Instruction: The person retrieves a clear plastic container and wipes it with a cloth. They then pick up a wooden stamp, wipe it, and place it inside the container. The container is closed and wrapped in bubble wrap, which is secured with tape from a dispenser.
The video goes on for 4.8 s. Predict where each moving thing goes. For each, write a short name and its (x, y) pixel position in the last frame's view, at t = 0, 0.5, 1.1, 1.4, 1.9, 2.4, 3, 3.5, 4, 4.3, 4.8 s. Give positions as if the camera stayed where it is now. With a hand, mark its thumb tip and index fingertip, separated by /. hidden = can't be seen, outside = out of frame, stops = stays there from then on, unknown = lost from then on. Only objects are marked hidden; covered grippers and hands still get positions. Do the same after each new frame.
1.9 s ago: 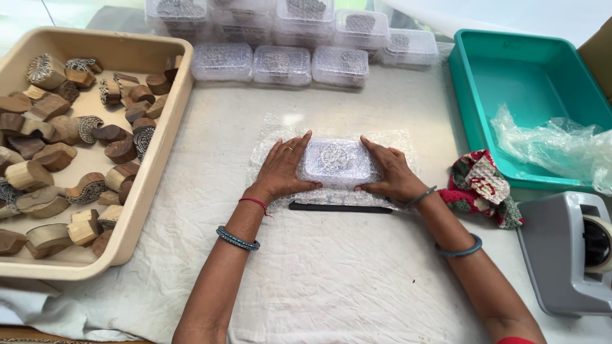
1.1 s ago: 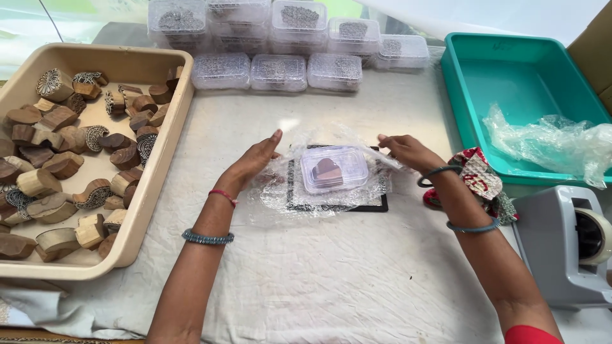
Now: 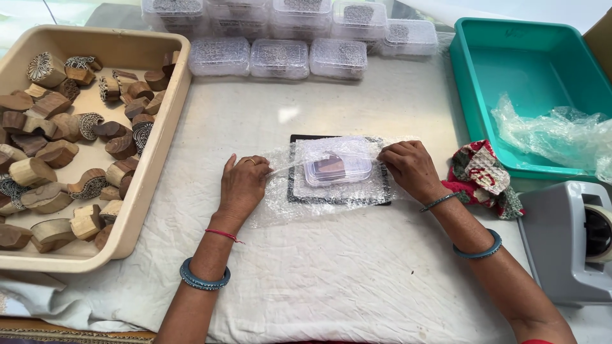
bubble wrap sheet: (330, 177) (332, 175) (339, 171) (336, 173) (338, 172) (336, 173) (336, 160) (337, 161) (335, 162) (335, 163) (342, 157)
left hand: (266, 175)/(272, 173) (341, 175)/(340, 144) (336, 165)/(342, 155) (337, 163)/(340, 158) (342, 170)/(339, 157) (349, 193)/(336, 154) (333, 169)/(334, 157) (332, 165)/(329, 163) (332, 163)/(329, 163) (333, 163)/(330, 160) (307, 175)/(292, 146)
right hand: (383, 163)/(380, 159) (385, 166)/(380, 162) (356, 211)/(349, 194) (355, 218)/(346, 200) (356, 195)/(356, 191) (363, 222)/(350, 195) (351, 165)/(357, 159) (347, 158)/(356, 154) (355, 210)/(348, 181) (347, 186)/(345, 154) (341, 176)/(340, 143)

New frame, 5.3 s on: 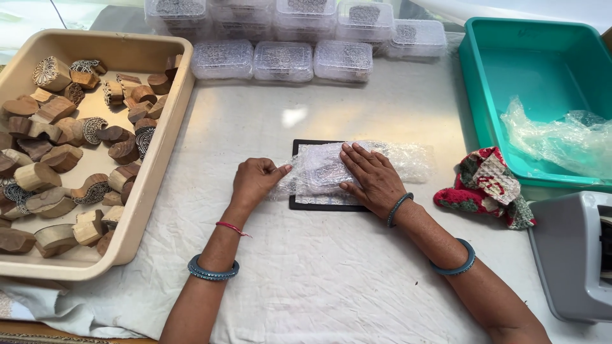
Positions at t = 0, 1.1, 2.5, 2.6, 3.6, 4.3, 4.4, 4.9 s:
clear plastic container with wooden stamp inside: (338, 167) (338, 168) (346, 166) (349, 168) (352, 169) stops
left hand: (291, 169)/(277, 184) (323, 176)/(325, 160) (332, 170)/(330, 168) (332, 171)/(330, 168) (334, 169)/(333, 167) stops
right hand: (341, 186)/(341, 153) (349, 176)/(344, 157) (373, 155)/(375, 141) (382, 156)/(385, 138) outside outside outside outside

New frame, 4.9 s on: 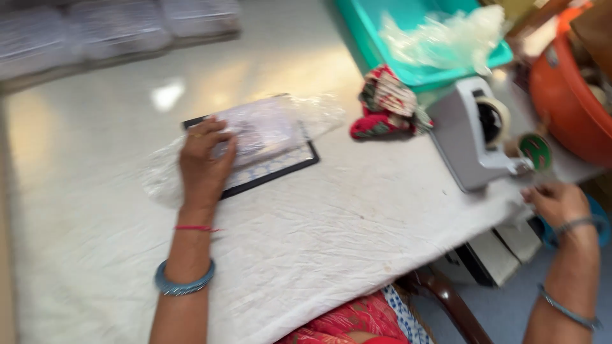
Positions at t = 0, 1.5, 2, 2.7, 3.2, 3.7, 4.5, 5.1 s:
clear plastic container with wooden stamp inside: (255, 132) (247, 131) (246, 131) (243, 131) (244, 127) (243, 125) (246, 124) (245, 130)
bubble wrap sheet: (249, 139) (242, 137) (241, 137) (237, 136) (238, 133) (231, 134) (236, 131) (234, 136)
strip of clear tape: (524, 199) (240, 117) (246, 120) (245, 124) (246, 124) hidden hidden hidden
left hand: (233, 142)/(231, 137) (234, 135)/(235, 120) (237, 135)/(238, 121) (233, 128)/(234, 120) (234, 126)/(233, 121) (230, 126)/(229, 122) (278, 126)/(266, 107) (275, 124)/(267, 106)
right hand: (523, 193)/(524, 195) (248, 117)/(255, 116) (253, 122)/(259, 112) (258, 125)/(263, 120) (259, 129)/(275, 127) (288, 117)/(284, 91) (279, 104)/(265, 83) (279, 122)/(273, 103)

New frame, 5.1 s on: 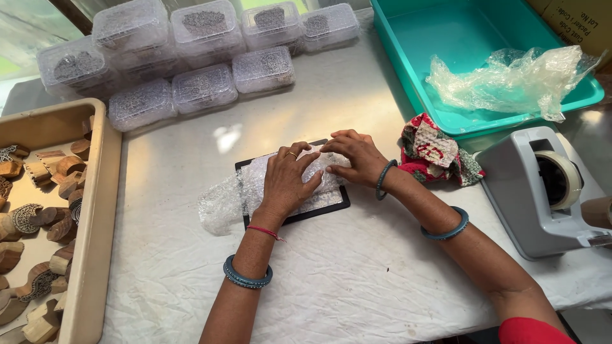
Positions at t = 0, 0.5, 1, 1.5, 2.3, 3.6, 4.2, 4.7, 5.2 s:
bubble wrap sheet: (285, 182) (286, 182) (283, 183) (282, 182) (282, 181) (280, 184) (273, 187) stops
left hand: (322, 175)/(318, 157) (324, 174)/(319, 148) (321, 171)/(318, 158) (324, 171)/(320, 158) (323, 171)/(321, 164) (323, 174)/(316, 154) (325, 175)/(310, 144) (297, 158)/(298, 126) (275, 139)/(294, 130)
right hand: (328, 171)/(325, 154) (326, 167)/(323, 157) (340, 185)/(338, 175) (327, 174)/(328, 168) (343, 156)/(352, 149) (340, 145)/(349, 140) (315, 144)/(321, 142) (301, 146)/(308, 145) (296, 156)/(301, 150)

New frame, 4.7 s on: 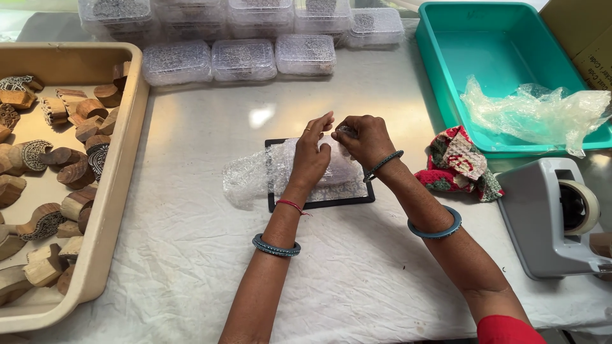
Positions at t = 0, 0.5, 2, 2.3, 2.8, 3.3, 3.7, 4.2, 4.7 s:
left hand: (327, 144)/(333, 113) (315, 121)/(328, 116) (309, 155)/(309, 142) (314, 172)/(313, 153) (274, 159)/(270, 140) (289, 204)/(283, 179) (284, 185)/(283, 172) (283, 193)/(282, 178) (279, 161)/(279, 151)
right hand: (334, 132)/(339, 133) (326, 142)/(330, 137) (329, 178)/(319, 158) (335, 167)/(327, 149) (317, 169)/(313, 148) (315, 169)/(311, 149) (310, 169)/(315, 152) stops

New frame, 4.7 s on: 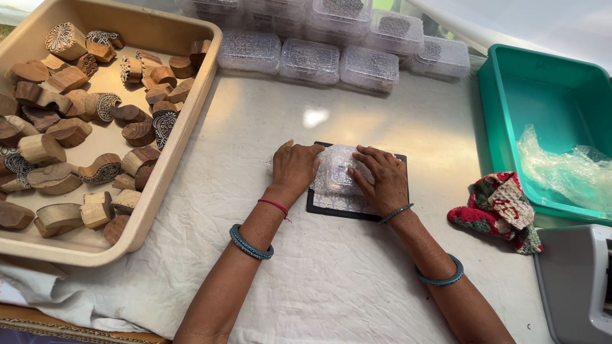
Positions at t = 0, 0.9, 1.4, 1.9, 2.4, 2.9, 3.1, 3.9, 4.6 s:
bubble wrap sheet: (345, 169) (346, 171) (345, 176) (345, 178) (345, 177) (345, 176) (344, 176) (358, 175) (356, 175)
left hand: (318, 160)/(320, 151) (318, 164)/(315, 166) (323, 180)/(312, 172) (310, 181)/(307, 164) (305, 162)/(278, 165) (306, 161)/(275, 147) (294, 169)/(283, 163) (333, 148)/(330, 147) (323, 153)/(314, 142)
right hand: (349, 172)/(355, 157) (349, 173)/(355, 158) (346, 176)/(351, 149) (345, 180)/(325, 167) (346, 179)/(328, 170) (345, 180)/(328, 170) (345, 180)/(328, 170) (350, 178)/(337, 137) (349, 171)/(346, 159)

